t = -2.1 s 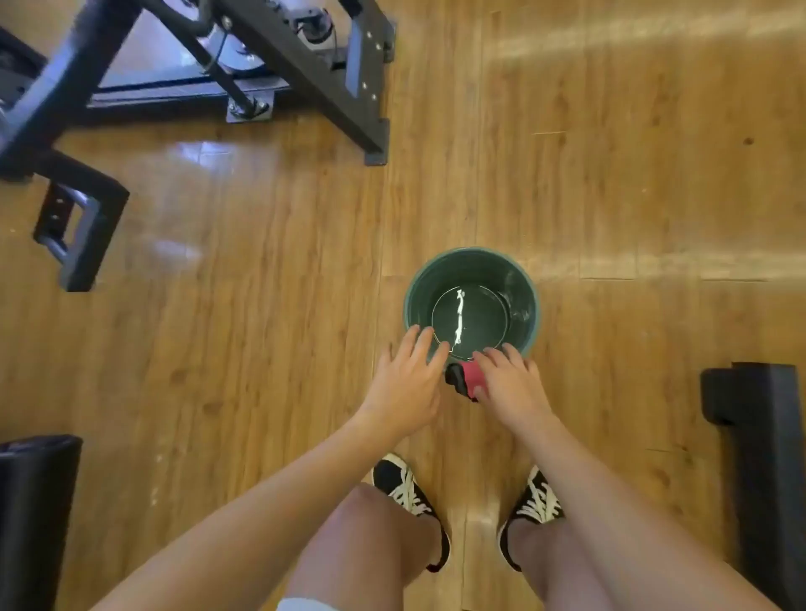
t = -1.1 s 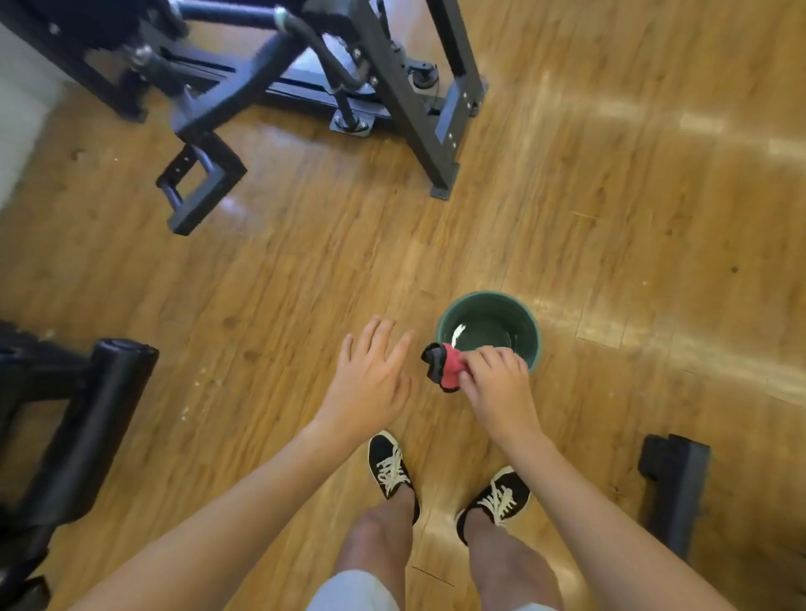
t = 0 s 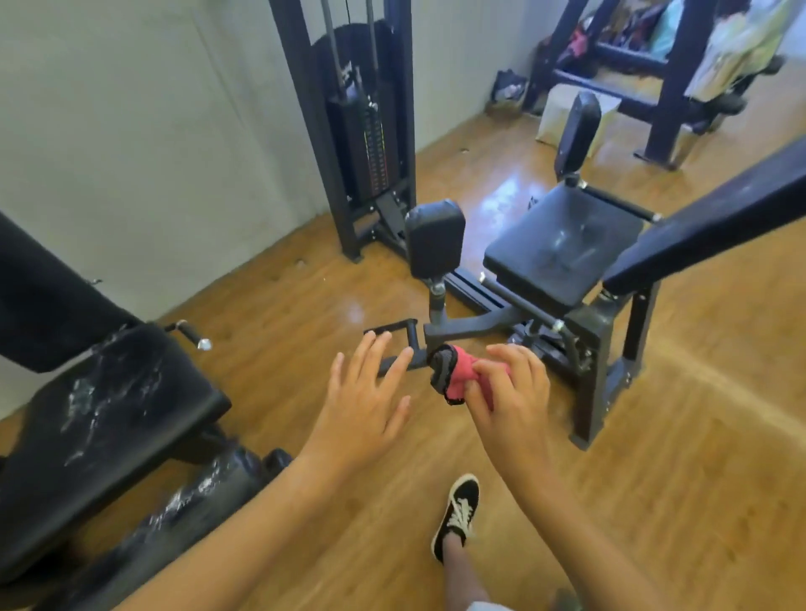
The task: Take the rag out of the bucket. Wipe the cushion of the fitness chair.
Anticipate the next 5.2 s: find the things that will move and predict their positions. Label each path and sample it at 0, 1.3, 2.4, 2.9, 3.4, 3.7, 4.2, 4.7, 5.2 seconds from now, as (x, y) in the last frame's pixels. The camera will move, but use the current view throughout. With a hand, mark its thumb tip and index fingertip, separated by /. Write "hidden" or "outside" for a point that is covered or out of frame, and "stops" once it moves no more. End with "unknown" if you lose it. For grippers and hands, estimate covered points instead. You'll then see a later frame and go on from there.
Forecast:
pink and black rag: (465, 374) (402, 93) (504, 111) (584, 146) (621, 176) (625, 196) (618, 209) (614, 210) (623, 218)
left hand: (406, 393)/(401, 348) (382, 92)/(402, 68) (499, 111)/(503, 103) (581, 145)/(586, 142) (613, 176)/(624, 173) (613, 196)/(612, 192) (607, 212)/(627, 216) (609, 211)/(626, 219) (619, 218)/(639, 223)
right hand: (473, 381)/(478, 370) (403, 96)/(407, 90) (499, 138)/(518, 138) (557, 182)/(575, 192) (576, 208)/(590, 219) (586, 215)/(600, 226) stops

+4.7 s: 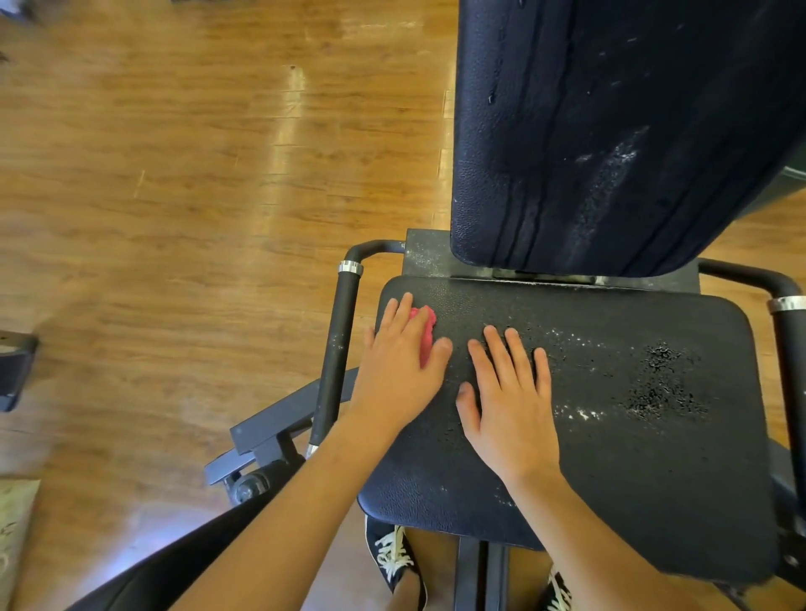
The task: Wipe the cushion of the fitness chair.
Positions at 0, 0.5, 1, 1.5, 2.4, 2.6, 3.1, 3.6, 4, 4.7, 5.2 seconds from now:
pink and black rag: (417, 333) (413, 310) (406, 323) (403, 285) (401, 339) (400, 361) (398, 378) (398, 401) (393, 430) (414, 292) (422, 333)
left hand: (442, 338)/(427, 301) (418, 317)/(419, 274) (422, 333)/(412, 293) (412, 291)/(406, 254) (411, 342)/(403, 305) (409, 369)/(404, 328) (417, 378)/(403, 341) (409, 409)/(398, 369) (407, 436)/(396, 396) (428, 293)/(421, 260) (430, 340)/(426, 304)

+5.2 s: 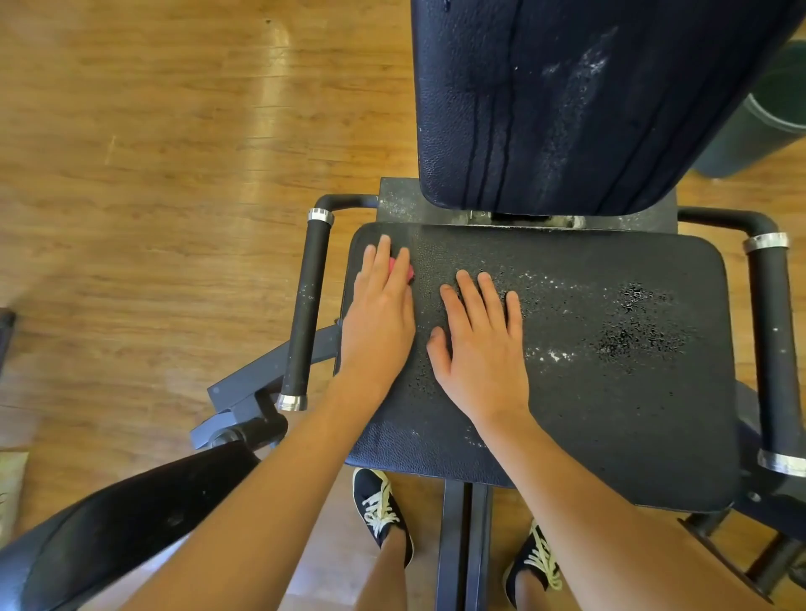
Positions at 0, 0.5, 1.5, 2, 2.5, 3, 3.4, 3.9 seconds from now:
pink and black rag: (394, 278) (385, 241) (389, 261) (383, 323) (384, 347) (386, 328) (380, 390) (382, 392)
left hand: (402, 285)/(398, 249) (402, 221)/(396, 195) (396, 267)/(392, 231) (393, 321)/(381, 288) (394, 355)/(385, 316) (394, 318)/(378, 287) (386, 404)/(377, 360) (390, 397)/(378, 356)

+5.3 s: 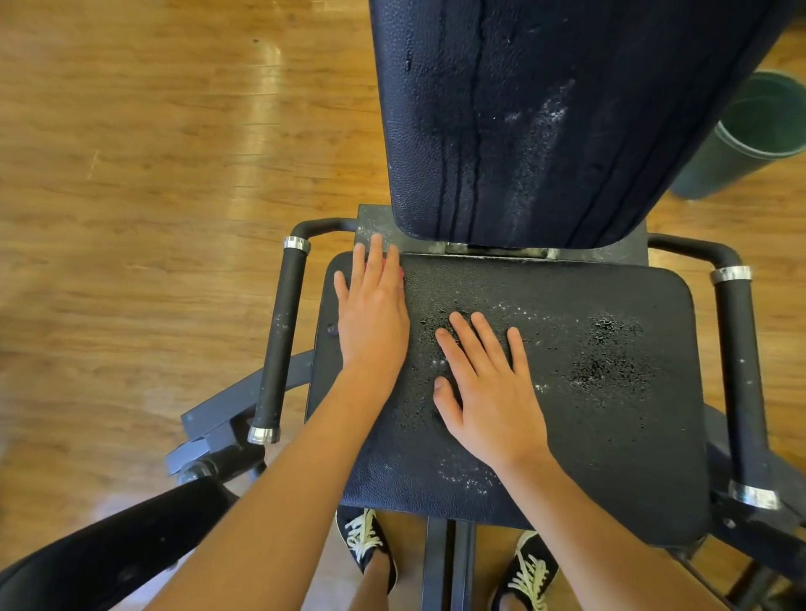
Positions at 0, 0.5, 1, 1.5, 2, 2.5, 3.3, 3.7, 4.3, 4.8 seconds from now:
pink and black rag: (382, 287) (384, 311) (383, 291) (375, 364) (382, 335) (378, 376) (377, 434) (377, 357) (395, 293) (397, 323)
left hand: (390, 278)/(385, 244) (393, 306)/(388, 275) (391, 282)/(388, 256) (385, 358)/(378, 325) (389, 334)/(385, 299) (388, 365)/(379, 331) (385, 440)/(378, 398) (388, 341)/(379, 307) (408, 269)/(397, 239) (403, 321)/(397, 281)

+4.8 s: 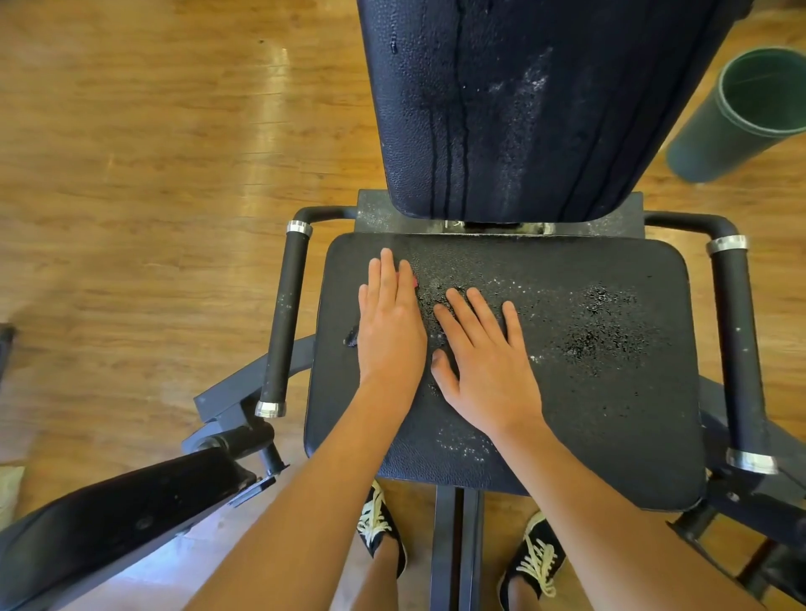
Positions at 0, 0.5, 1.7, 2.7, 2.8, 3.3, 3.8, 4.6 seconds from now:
pink and black rag: (395, 300) (400, 287) (392, 401) (395, 416) (397, 404) (406, 287) (414, 271) (414, 277)
left hand: (401, 298)/(394, 259) (404, 288)/(393, 247) (398, 407)/(388, 370) (404, 420)/(397, 382) (405, 404)/(397, 364) (407, 281)/(398, 246) (418, 274)/(413, 235) (416, 276)/(408, 237)
right hand: (443, 348)/(445, 304) (445, 347)/(447, 305) (444, 345)/(447, 303) (453, 351)/(456, 310) (472, 355)/(478, 312) (507, 358)/(516, 318) stops

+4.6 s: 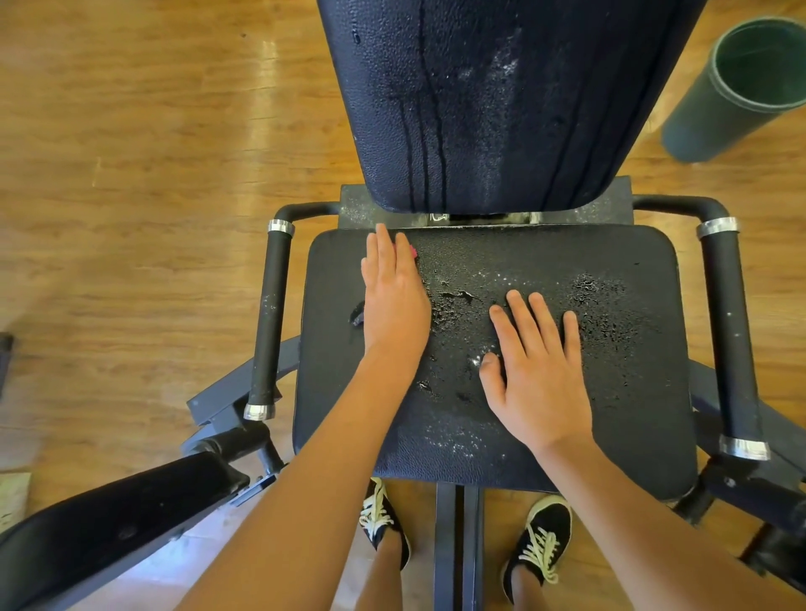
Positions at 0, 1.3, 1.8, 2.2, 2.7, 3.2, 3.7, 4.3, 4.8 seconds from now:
pink and black rag: (397, 273) (389, 369) (385, 315) (380, 396) (387, 351) (390, 418) (388, 347) (403, 267) (407, 281)
left hand: (399, 272)/(390, 232) (394, 380)/(390, 336) (387, 317)/(388, 276) (385, 413)/(387, 371) (393, 358)/(394, 320) (394, 438)/(396, 395) (389, 341)/(380, 302) (411, 252)/(411, 232) (415, 284)/(415, 251)

